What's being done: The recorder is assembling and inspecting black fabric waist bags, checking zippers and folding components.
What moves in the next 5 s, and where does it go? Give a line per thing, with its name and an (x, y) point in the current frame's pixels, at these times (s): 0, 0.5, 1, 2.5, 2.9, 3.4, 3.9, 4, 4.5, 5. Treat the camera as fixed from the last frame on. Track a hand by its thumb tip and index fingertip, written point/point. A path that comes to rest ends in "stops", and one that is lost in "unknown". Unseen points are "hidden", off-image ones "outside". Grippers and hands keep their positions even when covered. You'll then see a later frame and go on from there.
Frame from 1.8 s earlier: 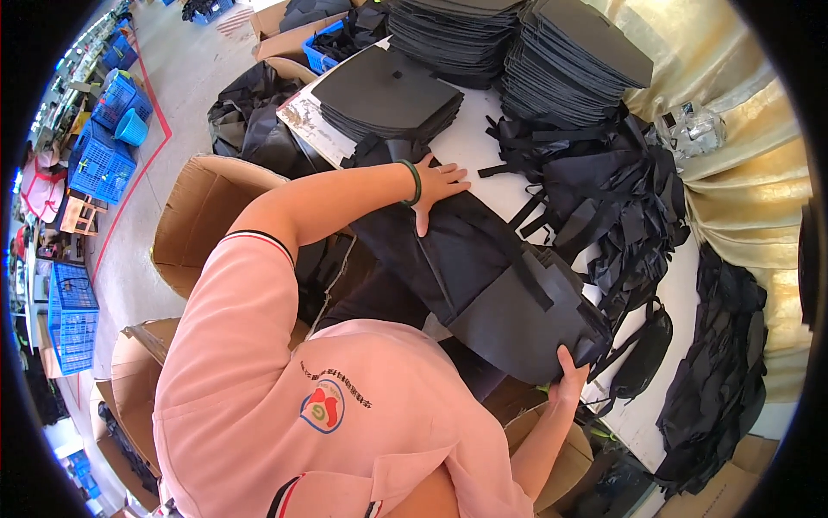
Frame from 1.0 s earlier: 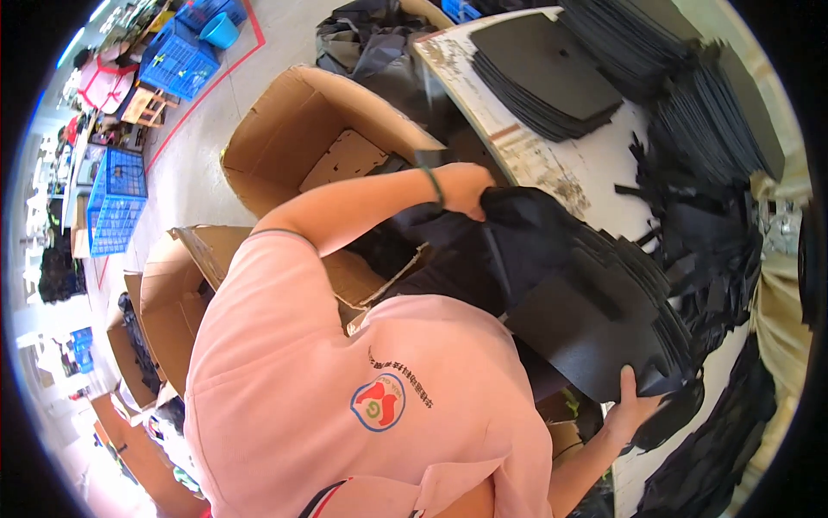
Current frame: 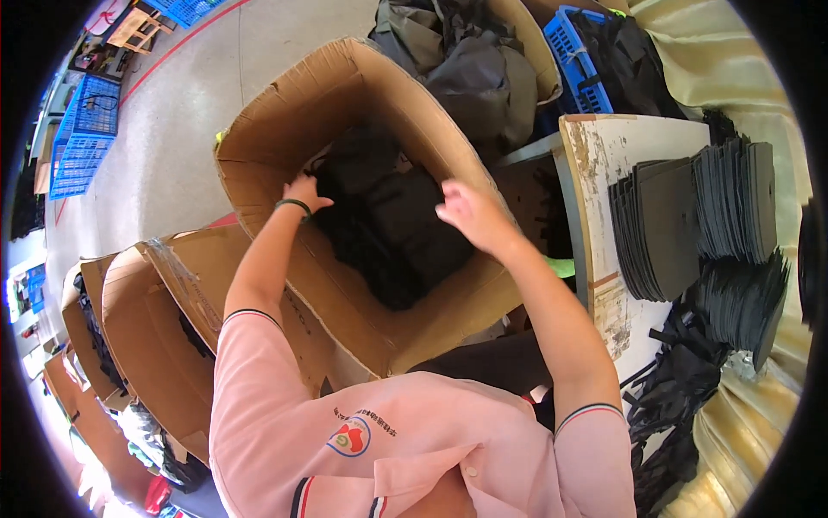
long black fabric piece with strap: hidden hidden (705, 397) (592, 393) (600, 391) (620, 423) (622, 420) (622, 421) (621, 419) (625, 456)
dark gray foam panel with square hole: (670, 227) (670, 227) (670, 227) (670, 227) (670, 227) (670, 227) (670, 227) (681, 221) (700, 246) (659, 440)
left hand: (335, 205)/(315, 182) (447, 287)/(449, 275) (589, 400)/(595, 393) (626, 319)/(628, 295) (617, 293)/(624, 280) (651, 362)/(658, 346) (641, 266)/(667, 237) (644, 261)/(666, 231) (678, 274)/(687, 258) (640, 430)/(654, 424)
right hand: (444, 216)/(451, 191) (624, 384)/(629, 370) (690, 404)/(701, 407) (601, 445)/(603, 442) (570, 429)/(602, 415) (602, 429)/(629, 420) (627, 398)/(627, 392) (627, 394)/(628, 387) (621, 378)/(620, 375) (642, 392)/(641, 389)

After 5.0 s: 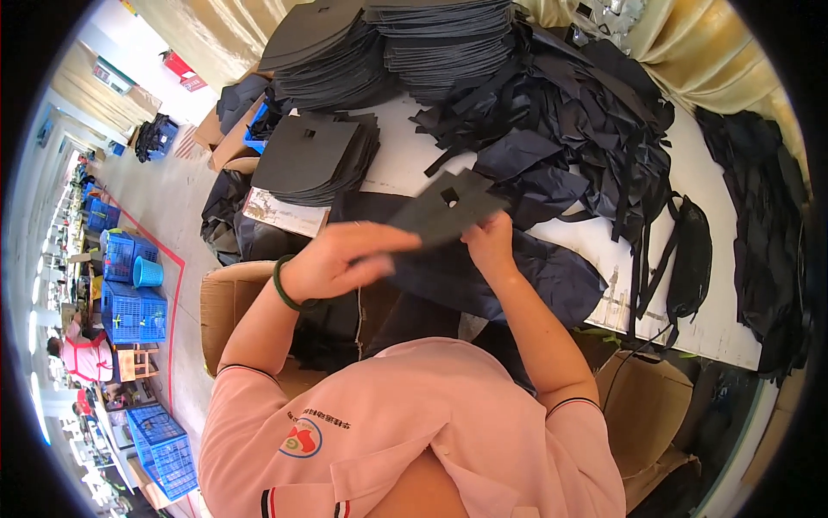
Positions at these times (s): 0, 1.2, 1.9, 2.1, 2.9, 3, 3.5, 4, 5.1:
long black fabric piece with strap: (459, 269) (481, 274) (481, 274) (481, 274) (481, 274) (481, 274) (481, 274) (481, 274) hidden
dark gray foam panel with square hole: (440, 214) (526, 284) (523, 284) (522, 284) (531, 299) (538, 292) (542, 238) stops
long black fabric piece with strap: (528, 175) (528, 175) (528, 175) (528, 175) (528, 175) (528, 175) (544, 151) (502, 34) (469, 271)
left hand: (383, 250)/(402, 224) (358, 169)/(356, 157) (521, 267)/(533, 261) (520, 266)/(530, 262) (537, 273)/(560, 249) (507, 304)/(537, 275) (494, 214)/(477, 162) (459, 91)/(458, 77) (358, 228)/(361, 205)
right hand: (453, 209)/(455, 208) (557, 272)/(562, 256) (551, 277)/(567, 266) (550, 276)/(567, 266) (556, 275)/(571, 264) (553, 267)/(569, 255) (551, 108)/(541, 114) unknown

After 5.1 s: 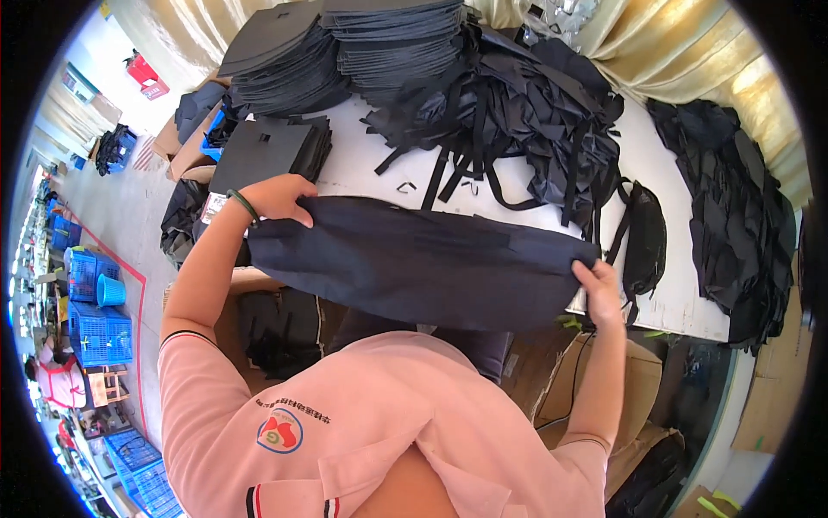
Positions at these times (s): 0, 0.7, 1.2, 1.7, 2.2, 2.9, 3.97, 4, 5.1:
long black fabric piece with strap: (420, 263) (409, 262) (407, 263) (405, 257) (393, 253) (393, 247) (447, 292) (448, 294) (308, 229)
dark gray foam panel with square hole: (261, 155) (261, 155) (261, 155) (261, 155) (261, 155) (274, 128) (399, 213) (400, 213) (480, 272)
left hand: (312, 228)/(314, 206) (322, 210)/(321, 198) (280, 168)/(274, 166) (289, 199)/(278, 194) (320, 175)/(314, 148) (259, 152)/(262, 142) (374, 175)/(375, 163) (367, 172)/(367, 161) (470, 251)/(490, 237)
right hand: (577, 263)/(572, 261) (458, 306)/(459, 257) (459, 307)/(459, 256) (462, 294)/(461, 246) (343, 187)/(338, 174) (364, 154)/(362, 151) (416, 190)/(401, 177) (422, 197)/(407, 179) (503, 255)/(507, 214)

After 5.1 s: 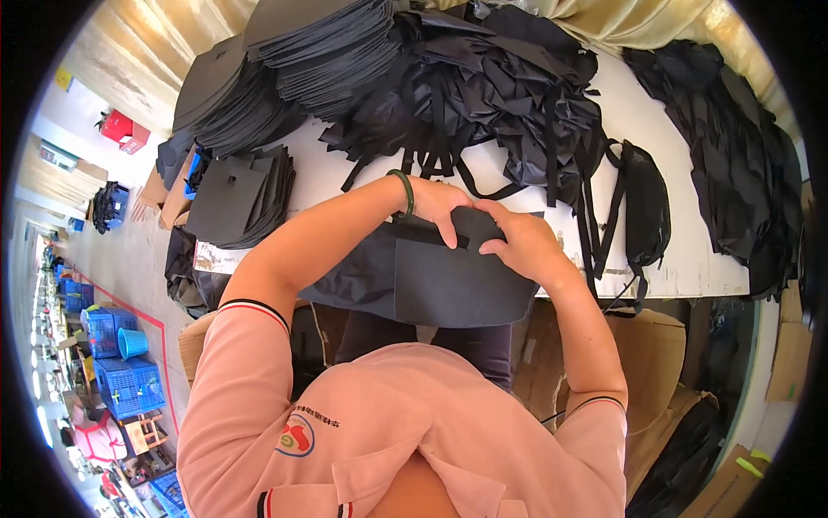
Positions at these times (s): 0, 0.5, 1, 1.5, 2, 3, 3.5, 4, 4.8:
long black fabric piece with strap: hidden hidden (495, 90) (409, 204) (387, 274) (415, 252) (447, 242) (480, 246) (404, 260)
left hand: (451, 252)/(472, 232) (473, 261)/(497, 217) unknown
right hand: (487, 250)/(484, 206) (499, 249)/(503, 217) (507, 114)/(511, 93) (386, 292)/(382, 287) (432, 192)/(437, 183) (449, 233)/(458, 180) (534, 174)/(539, 164) (586, 185)/(582, 174) (535, 249)/(536, 232)

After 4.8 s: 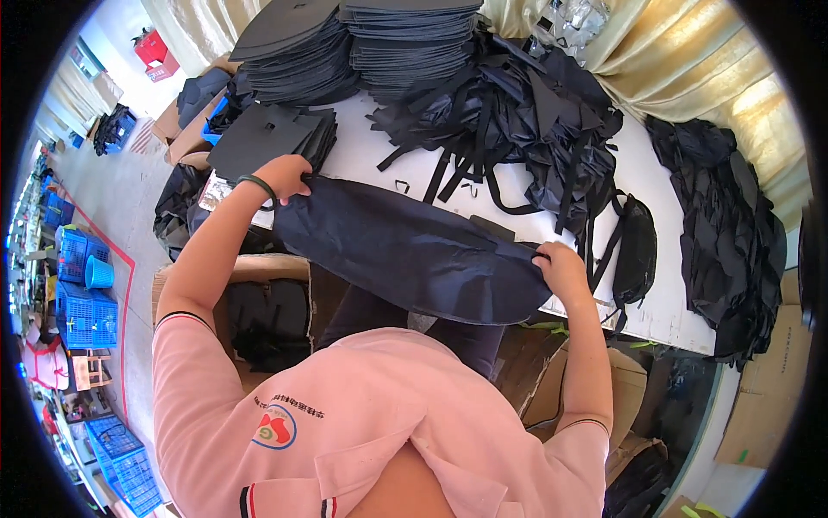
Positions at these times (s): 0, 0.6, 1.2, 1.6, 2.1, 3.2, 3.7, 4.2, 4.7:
long black fabric piece with strap: (408, 253) (400, 248) (368, 231) (376, 242) (382, 240) (371, 217) (432, 247) (432, 247) (420, 254)
dark gray foam panel with square hole: (263, 140) (263, 140) (263, 140) (263, 140) (301, 114) (436, 238) (471, 271) (470, 280) (455, 277)
left hand: (306, 195)/(306, 179) (269, 190)/(268, 189) (316, 160)/(341, 140) (273, 179)/(267, 140) (265, 145)/(270, 131) (337, 155)/(336, 154) (265, 155)/(260, 147) (444, 258)/(458, 241) (442, 238)/(436, 241)

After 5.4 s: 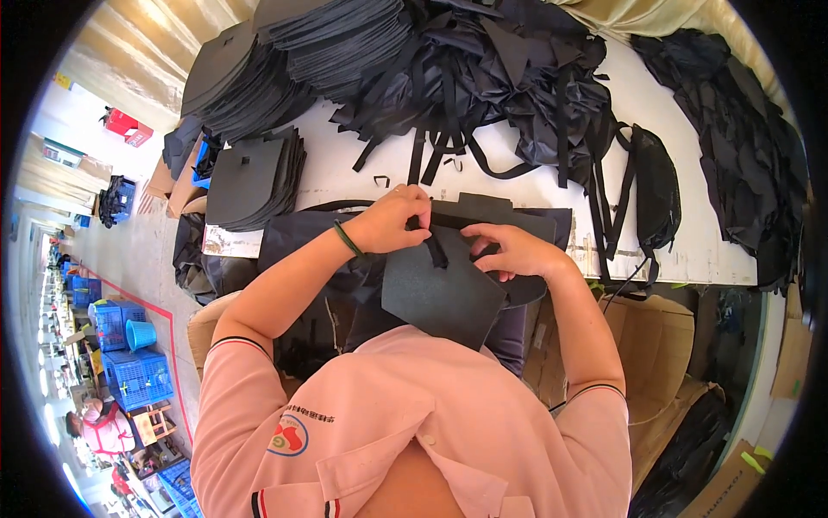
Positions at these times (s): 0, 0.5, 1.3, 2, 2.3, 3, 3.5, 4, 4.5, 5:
long black fabric piece with strap: (360, 278) (356, 284) (377, 279) (383, 264) (386, 257) (395, 256) (384, 264) (378, 265) (390, 262) (386, 250)
dark gray foam panel with square hole: (442, 287) (444, 293) (484, 281) (487, 273) (495, 264) (497, 272) (494, 274) (487, 274) (499, 255) (494, 251)
left hand: (426, 233)/(421, 226) (431, 260)/(426, 246) (445, 265)/(446, 242) (470, 255)/(489, 237) (476, 247)/(491, 231) (489, 251)/(509, 230) (469, 253)/(488, 225) (465, 254)/(476, 243) (403, 248)/(416, 224) (318, 219)/(318, 201)
right hand: (488, 268)/(464, 239) (476, 271)/(475, 267) (496, 216)/(497, 215) (528, 215)/(532, 220) (545, 207)/(542, 209) (521, 247)/(498, 196) (515, 248)/(530, 236) (513, 247)/(524, 227) (527, 230)/(542, 221) (524, 227)/(533, 212)

